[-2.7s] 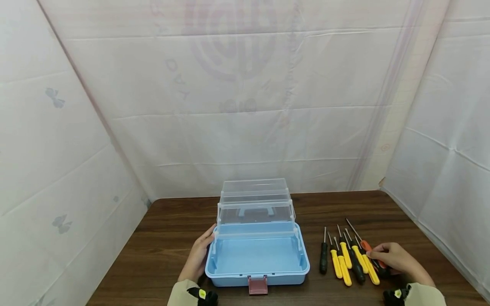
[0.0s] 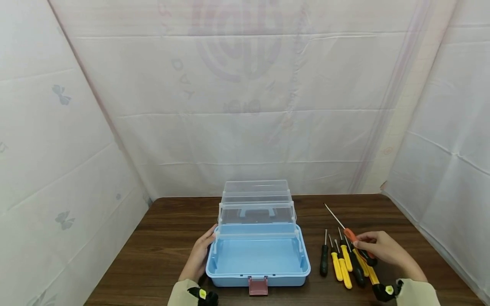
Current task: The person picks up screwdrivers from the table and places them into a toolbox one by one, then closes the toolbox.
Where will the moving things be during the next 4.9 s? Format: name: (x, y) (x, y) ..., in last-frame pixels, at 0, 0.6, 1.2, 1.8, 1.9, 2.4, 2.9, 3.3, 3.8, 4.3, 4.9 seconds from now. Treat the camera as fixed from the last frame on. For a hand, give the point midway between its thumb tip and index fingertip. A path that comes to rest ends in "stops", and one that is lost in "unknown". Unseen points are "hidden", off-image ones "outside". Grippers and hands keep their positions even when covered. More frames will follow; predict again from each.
orange and black screwdriver: (349, 234) (338, 231) (327, 229) (315, 226) (313, 226) (301, 228) (290, 232) (282, 236) (276, 241) (271, 250) (269, 257)
right hand: (350, 243) (339, 240) (328, 237) (316, 235) (314, 235) (302, 235) (291, 238) (284, 243) (278, 247) (273, 255) (270, 263)

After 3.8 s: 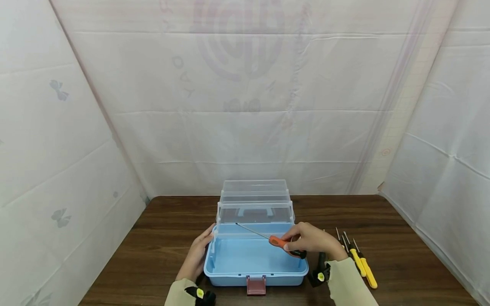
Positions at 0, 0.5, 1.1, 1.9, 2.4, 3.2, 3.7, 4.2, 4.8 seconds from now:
orange and black screwdriver: (275, 241) (269, 250) (267, 256) (265, 257) (261, 258) (259, 263) (264, 264) (268, 271) (268, 271)
right hand: (276, 247) (271, 255) (268, 262) (268, 263) (265, 262) (264, 267) (269, 268) (267, 264) (263, 263)

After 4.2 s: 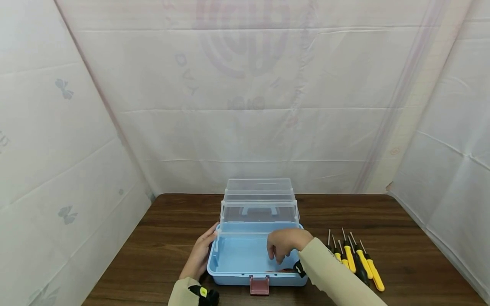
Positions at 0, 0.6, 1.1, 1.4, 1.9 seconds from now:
right hand: (270, 264) (266, 262) (267, 260) (268, 257) (271, 250)

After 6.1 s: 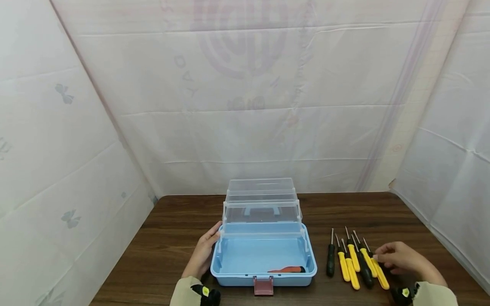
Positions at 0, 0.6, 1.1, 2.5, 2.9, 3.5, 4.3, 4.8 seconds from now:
yellow screwdriver with black collar: (377, 268) (378, 267) (378, 264) hidden (373, 255) (364, 247) (356, 243) (353, 241)

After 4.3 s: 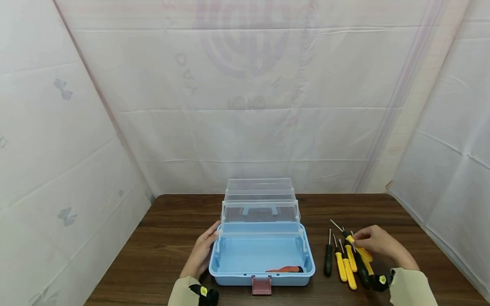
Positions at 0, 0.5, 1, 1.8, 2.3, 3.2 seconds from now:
yellow screwdriver with black collar: (354, 243) (351, 242) (347, 239) (338, 233) (331, 230) hidden
right hand: (348, 244) (345, 243) (341, 240) (332, 236) (325, 233) unknown

